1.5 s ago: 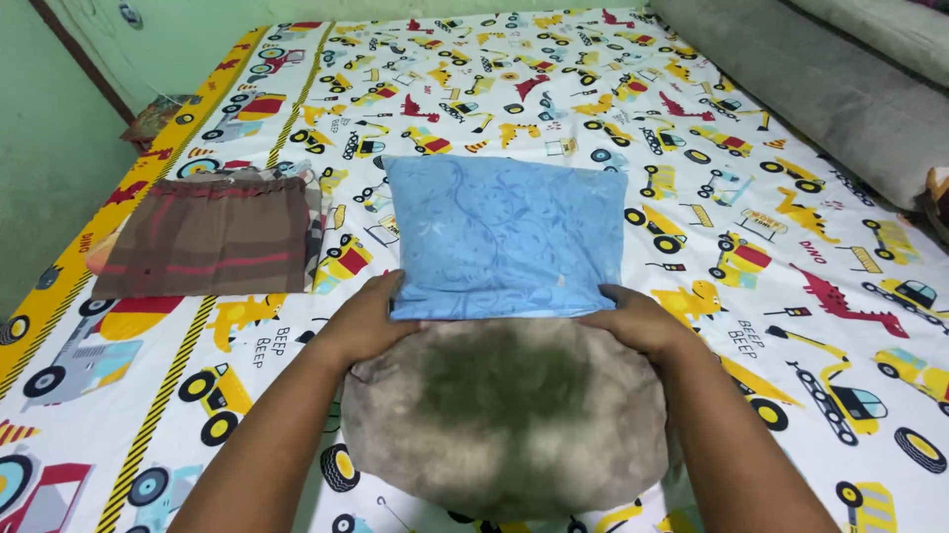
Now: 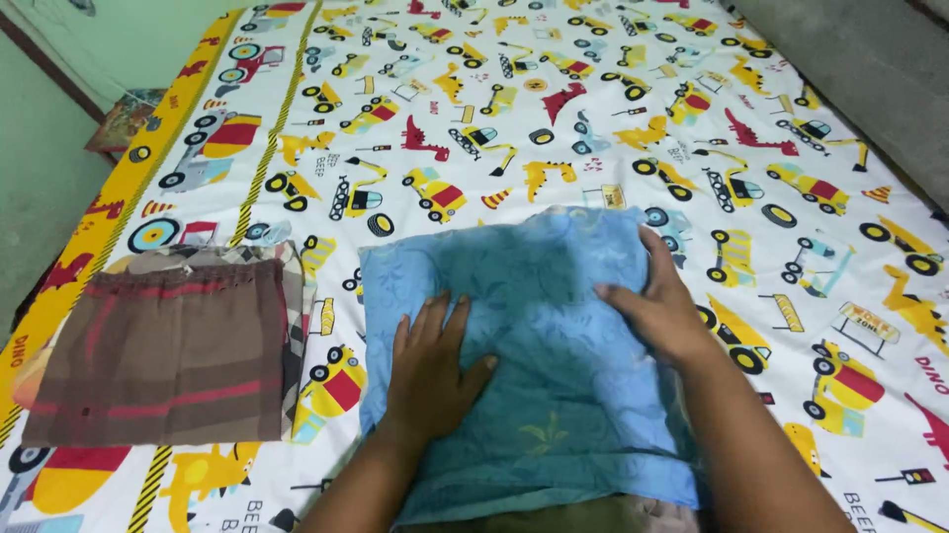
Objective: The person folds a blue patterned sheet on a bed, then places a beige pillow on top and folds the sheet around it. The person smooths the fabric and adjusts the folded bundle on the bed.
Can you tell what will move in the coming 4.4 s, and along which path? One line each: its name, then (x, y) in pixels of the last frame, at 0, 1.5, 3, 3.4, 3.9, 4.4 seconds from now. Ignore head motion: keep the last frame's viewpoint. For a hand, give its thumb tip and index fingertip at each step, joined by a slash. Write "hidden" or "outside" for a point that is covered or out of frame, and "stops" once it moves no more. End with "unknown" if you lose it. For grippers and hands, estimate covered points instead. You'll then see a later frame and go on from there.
blue and cream patterned pillowcase: (522, 363) (512, 353) (509, 302) (521, 306) (529, 333) (523, 368)
mottled beige pillow: (549, 518) (539, 516) (522, 510) (527, 518) outside outside
left hand: (493, 358)/(462, 299) (485, 337)/(483, 312) (495, 412)/(499, 416) (402, 422)/(429, 398) (348, 452)/(374, 432) outside/(377, 522)
right hand: (601, 282)/(639, 225) (571, 335)/(570, 291) (585, 406)/(558, 385) (655, 417)/(638, 397) (685, 430)/(699, 389) outside/(658, 495)

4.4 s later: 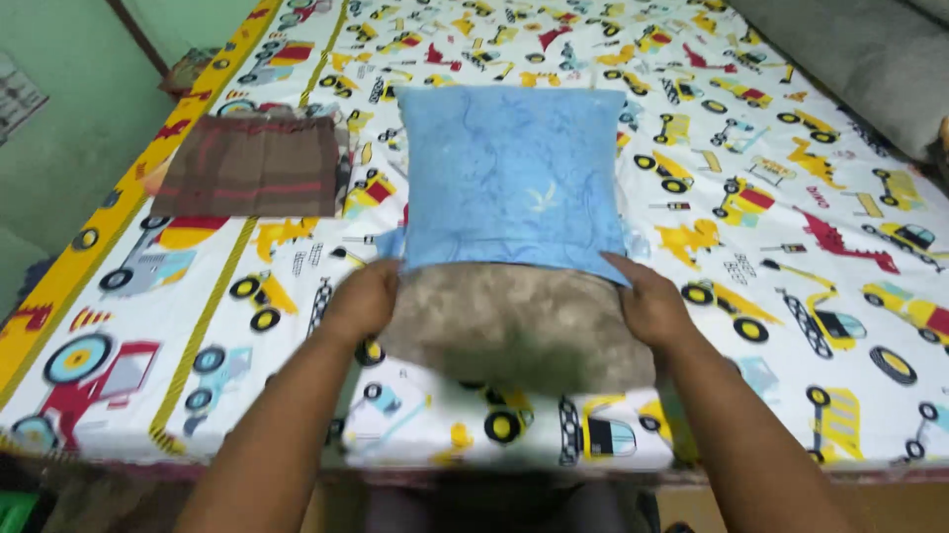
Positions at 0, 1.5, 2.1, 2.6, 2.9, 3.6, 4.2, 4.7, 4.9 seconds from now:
blue and cream patterned pillowcase: (512, 181) (514, 197) (516, 168) (508, 98) (508, 98) (508, 98) (481, 220) (475, 201) (467, 192)
mottled beige pillow: (516, 323) (507, 340) (502, 296) (520, 167) (509, 177) (516, 167) (505, 123) (505, 120) (507, 107)
left hand: (393, 282)/(401, 279) (485, 265)/(473, 233) (460, 255)/(471, 252) (428, 196)/(433, 167) (488, 169)/(469, 130) (468, 156)/(450, 129) (406, 220)/(393, 233) (448, 231)/(460, 226) (397, 207)/(402, 195)
right hand: (626, 288)/(605, 258) (542, 251)/(560, 218) (529, 356)/(520, 283) (598, 144)/(620, 93) (591, 160)/(603, 150) (550, 217)/(557, 165) (507, 178)/(522, 127) (517, 149)/(526, 103) (526, 157)/(538, 110)

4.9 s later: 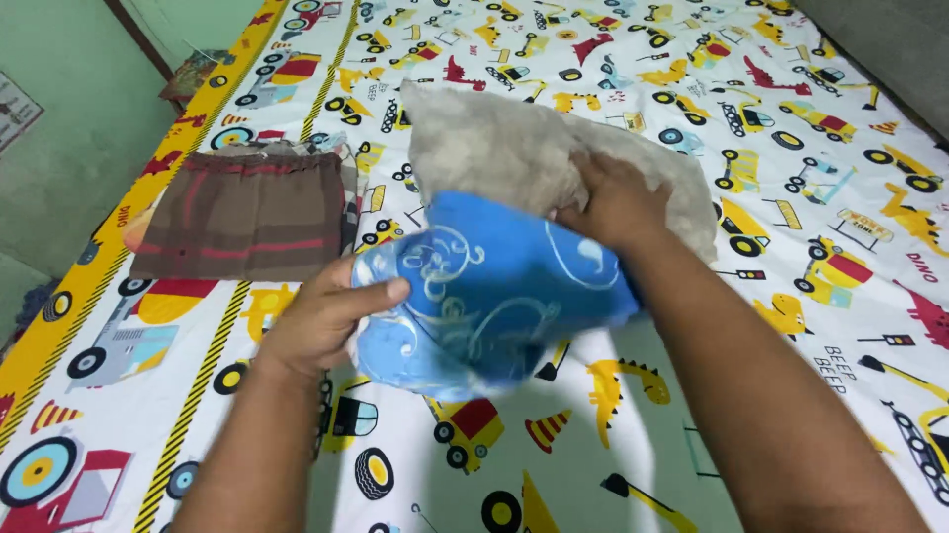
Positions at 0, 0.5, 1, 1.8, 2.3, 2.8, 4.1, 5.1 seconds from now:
blue and cream patterned pillowcase: (492, 289) (526, 340) (548, 332) (524, 348) (523, 399) (531, 384) (547, 389) (540, 301)
mottled beige pillow: (541, 166) (530, 215) (530, 210) (526, 220) (526, 220) (526, 220) (526, 220) (574, 194)
left hand: (405, 291)/(411, 275) (487, 285)/(485, 249) (474, 290)/(475, 248) (354, 380)/(344, 350) (473, 434)/(448, 385) (429, 388)/(402, 377) (434, 317)/(428, 305) (395, 259)/(415, 266)
right hand: (558, 212)/(572, 153) (702, 248)/(712, 213) (677, 294)/(672, 300) (690, 372)/(711, 368) (542, 447)/(558, 393) (635, 410)/(652, 364) (687, 337)/(685, 319) (693, 253)/(684, 230)

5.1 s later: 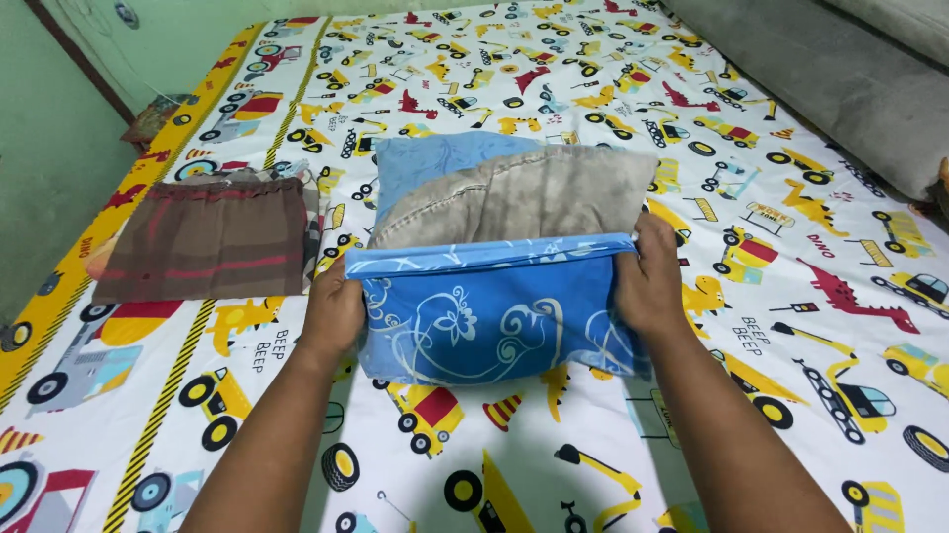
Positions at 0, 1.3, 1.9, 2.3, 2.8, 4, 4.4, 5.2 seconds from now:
blue and cream patterned pillowcase: (497, 296) (496, 332) (508, 296) (501, 317) (496, 281) (490, 280) (505, 352) (499, 334)
mottled beige pillow: (519, 200) (514, 309) (527, 313) (536, 315) (527, 338) (499, 337) (536, 331) (497, 261)
left hand: (362, 271)/(382, 277) (402, 338)/(413, 339) (405, 299)/(386, 315) (483, 327)/(465, 350) (543, 375)/(538, 350) (560, 407)/(546, 388) (515, 370)/(511, 363) (370, 256)/(369, 244)
right hand: (624, 244)/(616, 226) (622, 334)/(599, 337) (619, 277)/(624, 266) (571, 345)/(566, 351) (582, 474)/(566, 463) (617, 475)/(593, 468) (577, 363)/(587, 347) (609, 296)/(616, 278)

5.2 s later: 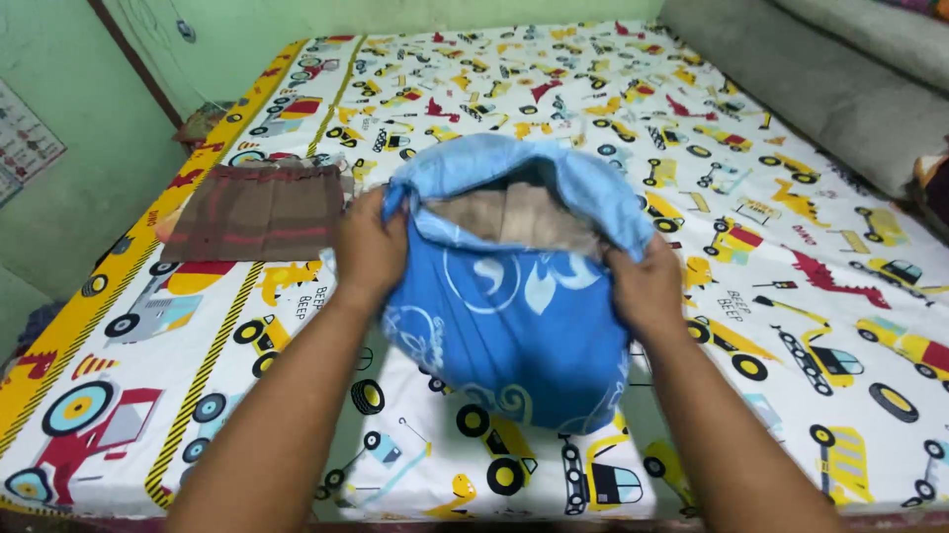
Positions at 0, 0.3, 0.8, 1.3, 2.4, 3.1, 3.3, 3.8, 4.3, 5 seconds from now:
blue and cream patterned pillowcase: (512, 281) (522, 302) (540, 163) (512, 239) (498, 161) (486, 236) (488, 237) (487, 252) (498, 124) (490, 223)
mottled beige pillow: (512, 218) (544, 323) hidden hidden hidden hidden hidden hidden hidden hidden
left hand: (404, 210)/(403, 202) (443, 336)/(413, 314) (343, 202)/(337, 167) (430, 157)/(430, 182) (366, 80)/(341, 90) (406, 163)/(377, 158) (399, 165)/(383, 167) (422, 199)/(407, 185) (375, 74)/(378, 69) (384, 63)/outside
right hand: (607, 250)/(614, 236) (592, 325)/(629, 293) (705, 238)/(708, 196) (592, 181)/(607, 195) (620, 73)/(637, 99) (572, 178)/(611, 146) (497, 210)/(505, 185) (550, 216)/(574, 202) (620, 95)/(618, 106) (588, 77)/(652, 22)

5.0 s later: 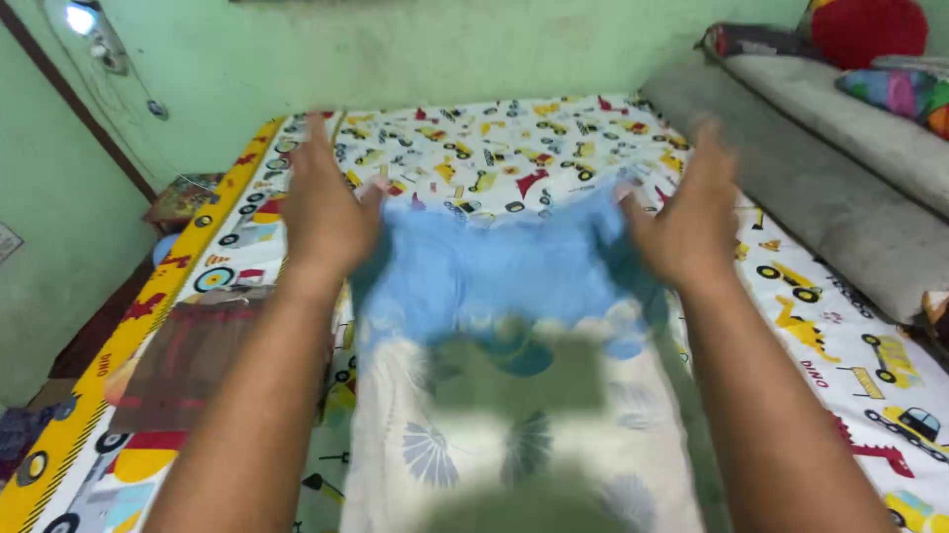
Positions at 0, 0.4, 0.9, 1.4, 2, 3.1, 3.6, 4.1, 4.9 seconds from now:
blue and cream patterned pillowcase: (512, 378) (512, 387) (516, 391) (517, 390) (514, 392) (518, 406) (529, 459) (535, 491) (534, 473)
left hand: (379, 185)/(314, 117) (492, 349)/(475, 313) (480, 319)/(457, 289) (477, 323)/(455, 294) (422, 288)/(414, 298) (507, 358)/(500, 340) (522, 395)/(498, 348) (508, 476)/(488, 411) (417, 492)/(381, 483)
right hand: (625, 190)/(705, 130) (526, 345)/(541, 309) (545, 303)/(570, 281) (485, 339)/(489, 305) (594, 290)/(607, 301) (531, 360)/(528, 329) (557, 387)/(575, 335) (536, 486)/(544, 417) (673, 512)/(717, 496)

